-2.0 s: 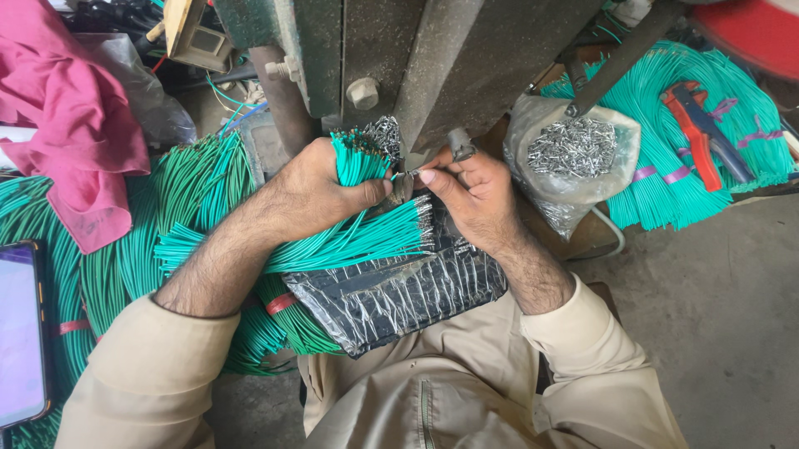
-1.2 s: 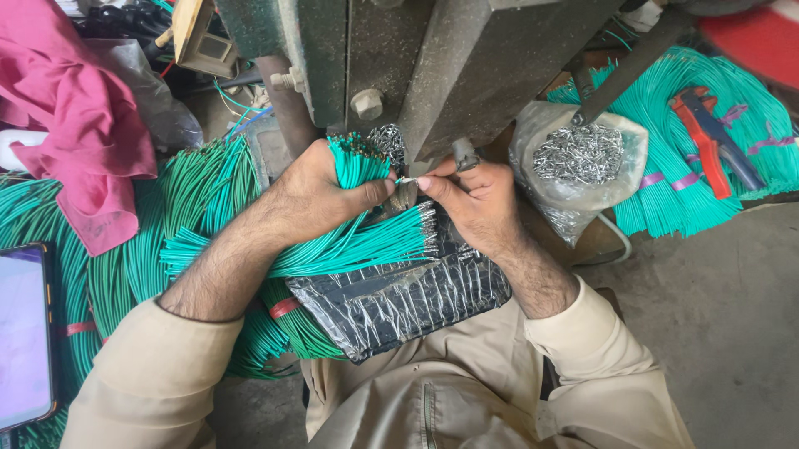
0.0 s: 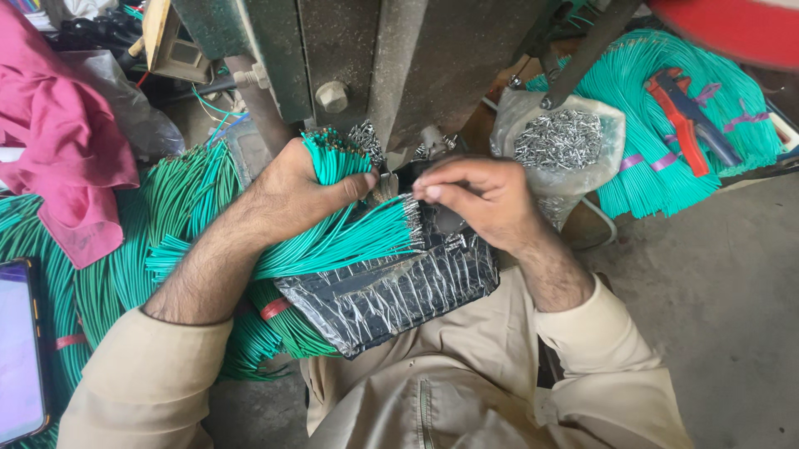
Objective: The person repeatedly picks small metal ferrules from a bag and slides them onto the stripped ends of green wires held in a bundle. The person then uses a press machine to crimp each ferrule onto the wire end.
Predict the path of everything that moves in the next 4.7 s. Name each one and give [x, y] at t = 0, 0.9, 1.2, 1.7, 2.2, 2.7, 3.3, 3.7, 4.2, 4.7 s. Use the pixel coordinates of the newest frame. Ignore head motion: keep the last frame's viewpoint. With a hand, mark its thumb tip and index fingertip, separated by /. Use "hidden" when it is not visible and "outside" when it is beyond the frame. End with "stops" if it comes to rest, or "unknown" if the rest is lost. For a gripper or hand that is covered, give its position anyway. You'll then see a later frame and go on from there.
small metal ferrule: hidden [402, 170] [394, 173] [406, 194] hidden hidden hidden hidden hidden hidden
small metal ferrule: hidden hidden hidden hidden [441, 226] [430, 181] [396, 174] [395, 176] hidden hidden
small metal ferrule: hidden hidden hidden hidden hidden hidden hidden hidden [441, 216] [404, 172]
right hand: [431, 194]/[425, 186] [412, 170]/[406, 161] [405, 175]/[402, 171] [421, 195]/[413, 184] [452, 231]/[452, 221] [440, 183]/[446, 174] [406, 176]/[405, 175] [409, 174]/[405, 175] [449, 216]/[445, 207] [425, 174]/[419, 169]

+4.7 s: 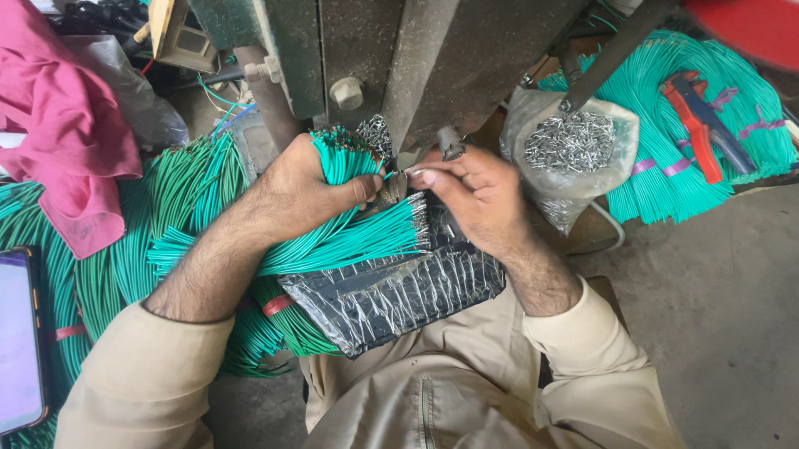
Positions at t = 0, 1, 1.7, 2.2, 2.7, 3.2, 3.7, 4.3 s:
small metal ferrule: hidden hidden [451, 230] [410, 171] [403, 172] [415, 190] [415, 190] hidden
small metal ferrule: hidden hidden hidden hidden hidden hidden [447, 202] [401, 173]
right hand: [433, 175]/[427, 169] [415, 175]/[413, 173] [468, 233]/[469, 223] [434, 174]/[428, 168] [414, 176]/[416, 174] [443, 210]/[438, 202] [450, 198]/[448, 190] [413, 176]/[414, 175]

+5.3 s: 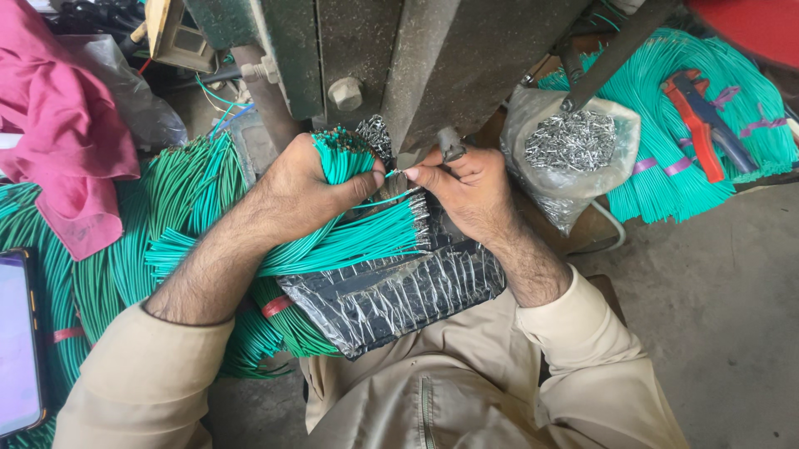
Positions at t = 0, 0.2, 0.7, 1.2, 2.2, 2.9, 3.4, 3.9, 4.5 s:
bundle of green wires with stripped ends: [342, 160] [343, 160] [344, 160] [341, 161] [345, 161] [342, 161] [346, 163] [353, 174] [346, 161]
small metal ferrule: hidden hidden hidden hidden [426, 165] [413, 183] hidden hidden hidden
small metal ferrule: hidden hidden hidden hidden hidden hidden hidden [449, 247] [408, 170]
right hand: [413, 174]/[412, 172] [413, 174]/[412, 172] [415, 175]/[416, 175] [420, 185]/[415, 177] [440, 171]/[434, 167] [417, 176]/[423, 182] [456, 222]/[450, 210] [459, 251]/[457, 240] [428, 173]/[424, 165]

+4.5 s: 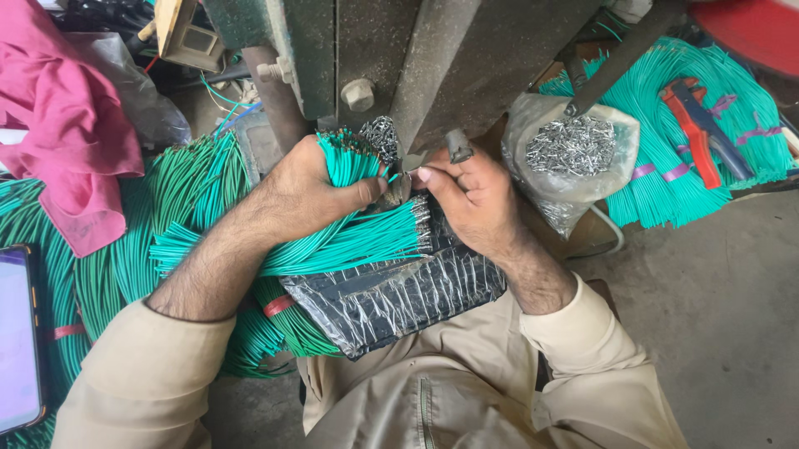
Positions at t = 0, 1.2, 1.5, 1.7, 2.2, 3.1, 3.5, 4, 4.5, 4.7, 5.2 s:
pinch of metal ferrules: hidden hidden hidden hidden [587, 143] [460, 236] stops
small metal ferrule: hidden hidden hidden hidden hidden hidden [491, 220] [453, 182] [417, 172] [406, 174] [405, 174]
right hand: [430, 175]/[427, 167] [423, 190]/[420, 182] [541, 158]/[543, 146] [566, 165]/[575, 146] [593, 141]/[592, 133] [478, 235]/[470, 229] [499, 216]/[494, 216] [467, 185]/[457, 180] [431, 175]/[424, 174] [424, 176]/[422, 175] [418, 177]/[415, 171]

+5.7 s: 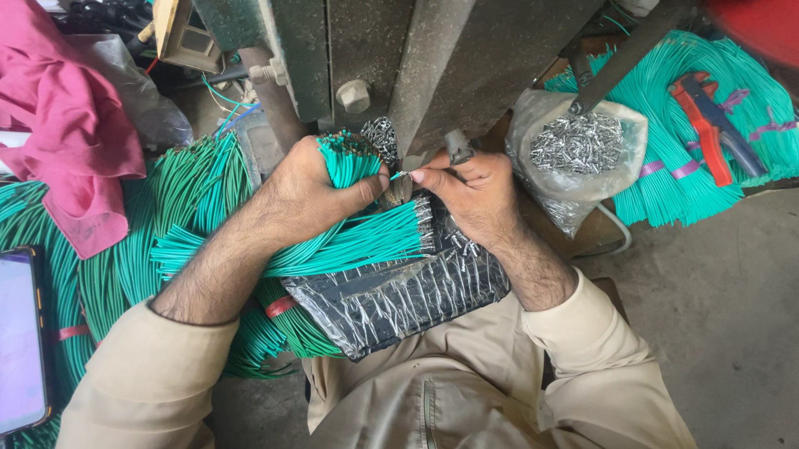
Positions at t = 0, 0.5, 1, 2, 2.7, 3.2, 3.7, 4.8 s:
small metal ferrule: [406, 173] [412, 190] hidden hidden hidden hidden hidden hidden
right hand: [419, 176]/[419, 172] [434, 189]/[428, 179] [477, 221]/[474, 206] [442, 176]/[435, 170] [421, 176]/[424, 181] [422, 176]/[420, 174] stops

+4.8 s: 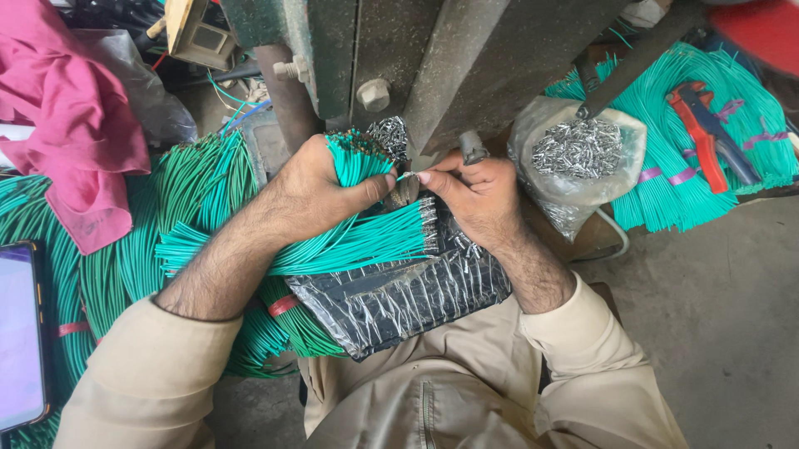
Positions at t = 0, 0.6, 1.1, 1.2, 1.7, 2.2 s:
small metal ferrule: [411, 173] [412, 173] [411, 174] [411, 174] [415, 177] [422, 185]
right hand: [425, 177]/[423, 174] [424, 176]/[424, 176] [424, 176]/[423, 176] [424, 175]/[422, 175] [425, 174]/[427, 175] [456, 231]/[452, 219]

